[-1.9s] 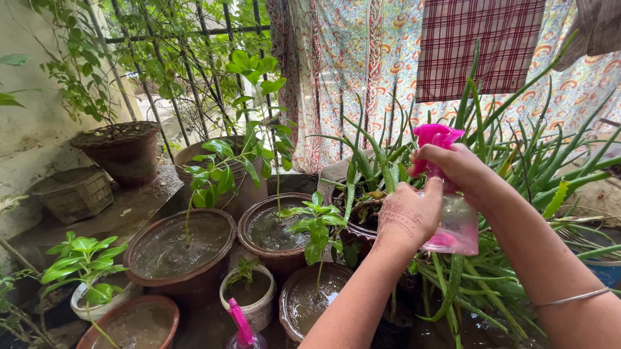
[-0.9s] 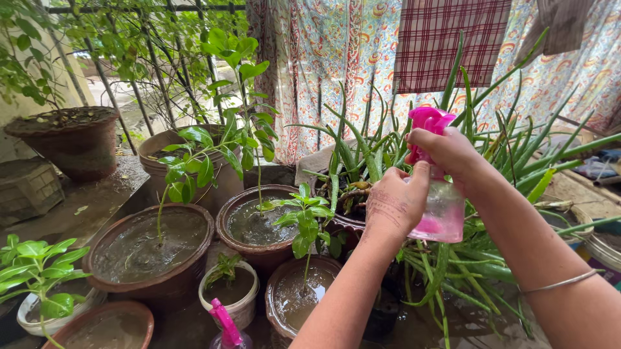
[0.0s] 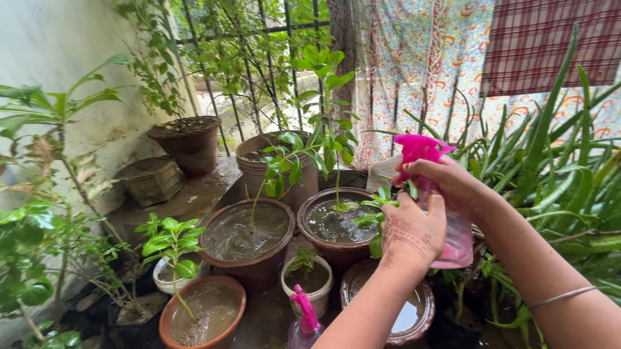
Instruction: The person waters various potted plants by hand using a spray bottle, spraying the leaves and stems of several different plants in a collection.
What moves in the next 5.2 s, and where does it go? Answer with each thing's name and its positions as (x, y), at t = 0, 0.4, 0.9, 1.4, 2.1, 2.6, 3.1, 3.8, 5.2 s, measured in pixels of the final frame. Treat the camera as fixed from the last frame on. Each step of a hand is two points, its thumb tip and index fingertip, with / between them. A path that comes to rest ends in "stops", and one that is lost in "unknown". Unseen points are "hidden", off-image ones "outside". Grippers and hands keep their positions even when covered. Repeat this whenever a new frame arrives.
clear pink spray bottle: (442, 206) (437, 204) (397, 208) (405, 216) (423, 221) (452, 224) (463, 220) (502, 250) (426, 249)
left hand: (439, 193)/(401, 195) (453, 206)/(407, 198) (416, 208)/(372, 201) (419, 208)/(381, 210) (439, 217)/(400, 218) (470, 216)/(426, 209) (486, 213)/(435, 211) (522, 233)/(479, 257) (439, 233)/(435, 245)
right hand: (408, 167)/(400, 173) (408, 172)/(395, 152) (373, 177)/(366, 174) (378, 185)/(374, 182) (394, 193)/(382, 182) (423, 196)/(405, 173) (432, 191)/(422, 183) (459, 222)/(447, 217) (401, 212)/(405, 217)

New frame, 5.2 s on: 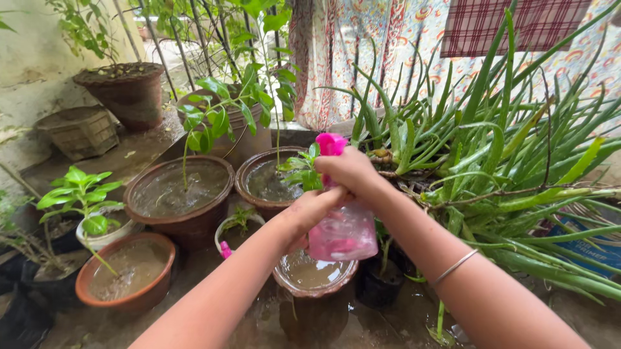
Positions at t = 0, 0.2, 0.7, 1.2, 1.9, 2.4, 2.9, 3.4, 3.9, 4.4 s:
clear pink spray bottle: (340, 204) (323, 201) (305, 194) (303, 186) (311, 160) (298, 149) (269, 140) (244, 143) (244, 147) (261, 144)
left hand: (347, 187)/(351, 200) (329, 190)/(335, 203) (313, 183)/(317, 193) (308, 177)/(308, 188) (316, 155)/(307, 164) (303, 141)/(300, 153) (262, 124)/(266, 145) (235, 126)/(238, 149) (245, 133)/(242, 149) (267, 128)/(246, 141)
right hand: (320, 166)/(326, 172) (302, 167)/(306, 171) (287, 162)/(289, 157) (285, 157)/(288, 152) (292, 125)/(294, 122) (275, 116)/(277, 111) (237, 107)/(246, 114) (213, 113)/(221, 122) (210, 117)/(210, 117) (225, 114)/(225, 117)

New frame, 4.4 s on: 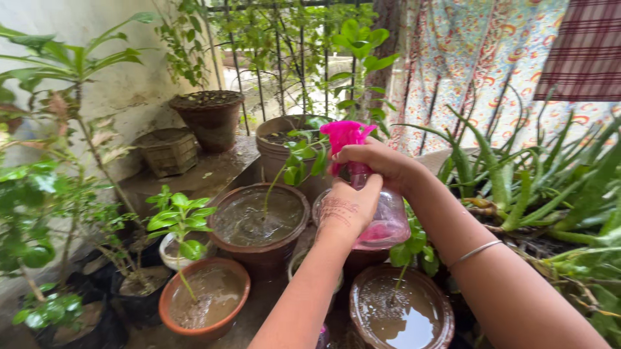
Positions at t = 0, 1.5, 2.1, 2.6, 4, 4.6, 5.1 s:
clear pink spray bottle: (367, 190) (389, 201) (361, 210) (344, 218) (289, 228) (299, 220) (321, 223)
left hand: (379, 176)/(344, 183) (403, 190)/(376, 199) (371, 198)/(354, 197) (352, 207)/(336, 205) (290, 216)/(299, 222) (302, 210)/(302, 223) (322, 216)/(331, 222)
right hand: (337, 158)/(333, 160) (369, 171)/(359, 165) (335, 179)/(330, 179) (322, 192)/(315, 187) (271, 201)/(275, 199) (278, 189)/(284, 184) (305, 195)/(297, 190)

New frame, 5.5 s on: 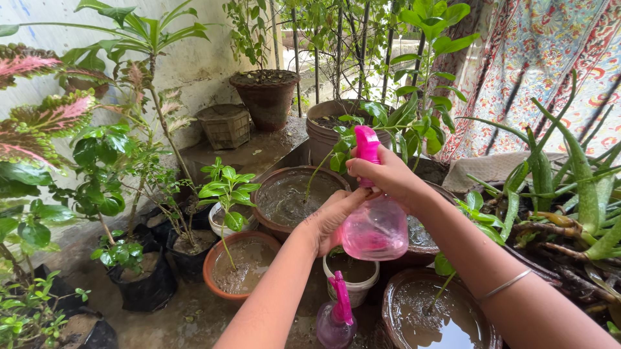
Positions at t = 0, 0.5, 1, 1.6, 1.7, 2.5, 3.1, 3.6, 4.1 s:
clear pink spray bottle: (372, 199) (348, 208) (375, 204) (389, 200) (390, 202) (383, 206) (371, 229) (374, 226) (413, 199)
left hand: (373, 186)/(383, 197) (340, 192)/(349, 208) (376, 187)/(368, 209) (392, 187)/(382, 206) (390, 188)/(383, 206) (389, 196)/(369, 208) (371, 211)/(355, 230) (378, 209)/(357, 229) (422, 183)/(401, 197)
right hand: (351, 166)/(351, 157) (331, 177)/(336, 178) (353, 172)/(352, 169) (371, 167)/(368, 160) (369, 168)/(365, 166) (365, 175)/(359, 168) (343, 201)/(338, 201) (345, 195)/(340, 193) (387, 166)/(382, 160)

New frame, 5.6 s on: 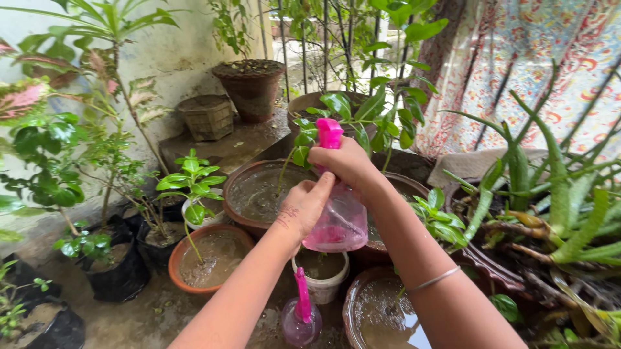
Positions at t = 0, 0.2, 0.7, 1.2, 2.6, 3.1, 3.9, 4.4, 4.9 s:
clear pink spray bottle: (334, 190) (338, 186) (371, 161) (421, 149) (439, 126) (475, 133) (452, 139) (440, 148) (478, 157)
left hand: (330, 175)/(330, 197) (337, 173)/(330, 191) (381, 151)/(354, 164) (437, 138)/(394, 144) (449, 114)/(420, 126) (480, 114)/(457, 145) (459, 121)/(442, 147) (446, 127)/(425, 151) (490, 139)/(461, 162)
right hand: (313, 155)/(318, 157) (325, 150)/(328, 150) (362, 117)/(361, 111) (409, 100)/(409, 93) (423, 66)/(425, 55) (463, 73)/(460, 69) (439, 83)/(435, 83) (419, 95)/(418, 89) (457, 107)/(452, 99)

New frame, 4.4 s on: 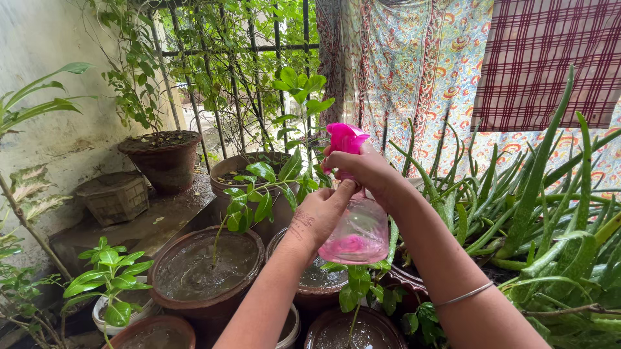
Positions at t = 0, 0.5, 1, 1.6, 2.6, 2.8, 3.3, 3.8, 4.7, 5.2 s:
clear pink spray bottle: (353, 198) (382, 200) (397, 206) (403, 217) (330, 231) (319, 235) (305, 238) (338, 210) (364, 184) (365, 181)
left hand: (353, 182)/(344, 201) (385, 186)/(372, 204) (400, 191)/(384, 206) (403, 200)/(392, 215) (330, 216)/(316, 231) (319, 219)/(312, 233) (303, 220)/(295, 242) (341, 199)/(334, 214) (355, 172)/(352, 196) (347, 163)/(356, 178)
right hand: (328, 161)/(327, 154) (358, 165)/(353, 158) (369, 175)/(369, 180) (373, 187)/(368, 182) (299, 204)/(295, 201) (287, 207)/(287, 208) (270, 215)/(270, 219) (312, 182)/(307, 167) (341, 144)/(343, 116) (343, 147)/(340, 142)

